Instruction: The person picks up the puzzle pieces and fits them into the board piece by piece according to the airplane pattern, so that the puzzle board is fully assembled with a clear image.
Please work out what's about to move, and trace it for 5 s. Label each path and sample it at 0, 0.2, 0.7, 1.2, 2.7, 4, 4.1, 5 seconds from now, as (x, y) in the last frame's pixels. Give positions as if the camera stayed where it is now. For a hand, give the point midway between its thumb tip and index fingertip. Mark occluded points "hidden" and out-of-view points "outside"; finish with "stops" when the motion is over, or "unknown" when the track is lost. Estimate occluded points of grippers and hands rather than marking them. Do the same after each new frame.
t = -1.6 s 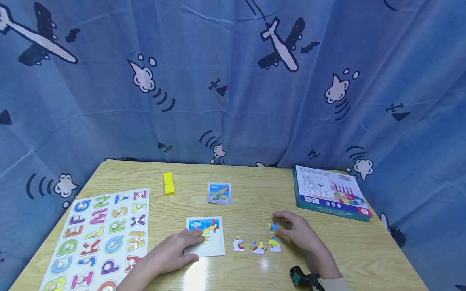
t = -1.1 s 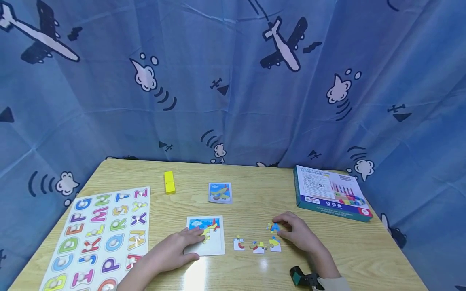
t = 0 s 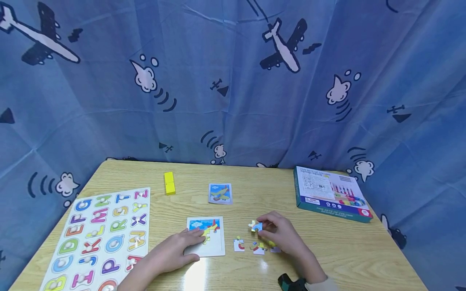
blue and yellow puzzle piece: (256, 226) (250, 228) (227, 233) (216, 233) stops
white and red corner puzzle piece: (240, 244) (240, 244) (240, 244) hidden hidden (239, 245) (239, 244) (227, 245)
right hand: (264, 226) (259, 227) (236, 231) (224, 233) (221, 234) (247, 242) (248, 243) (238, 244)

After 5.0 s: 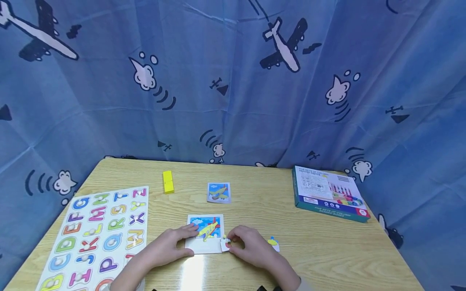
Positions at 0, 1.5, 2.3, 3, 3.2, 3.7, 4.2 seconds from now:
white and red corner puzzle piece: (226, 244) (198, 243) stops
right hand: (236, 243) (206, 242) (205, 243) (205, 241) (207, 240) (237, 236) (259, 243)

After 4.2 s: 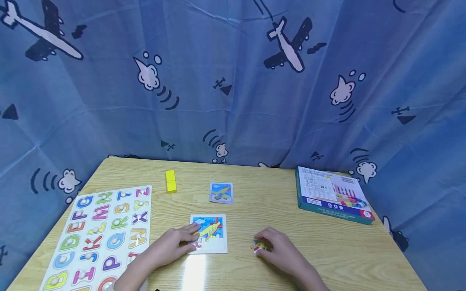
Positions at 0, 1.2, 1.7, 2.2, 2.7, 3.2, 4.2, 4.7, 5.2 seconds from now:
yellow, red and white edge puzzle piece: (259, 246) (244, 241) (216, 242) (209, 242) stops
left hand: (206, 241) (208, 249) (207, 249) (208, 248) (208, 248) (208, 249) (207, 248) (215, 251) (215, 249)
right hand: (261, 244) (252, 242) (227, 242) (218, 241) (217, 241) (215, 242) (218, 242) (219, 242) (241, 236)

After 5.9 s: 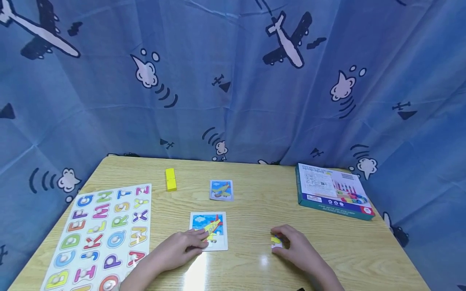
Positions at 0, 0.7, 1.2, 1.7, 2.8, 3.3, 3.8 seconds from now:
yellow, blue and white corner puzzle piece: (276, 242) (276, 240) (271, 239) (259, 240) (217, 240) stops
right hand: (277, 238) (285, 242) (280, 240) (267, 240) (228, 240) stops

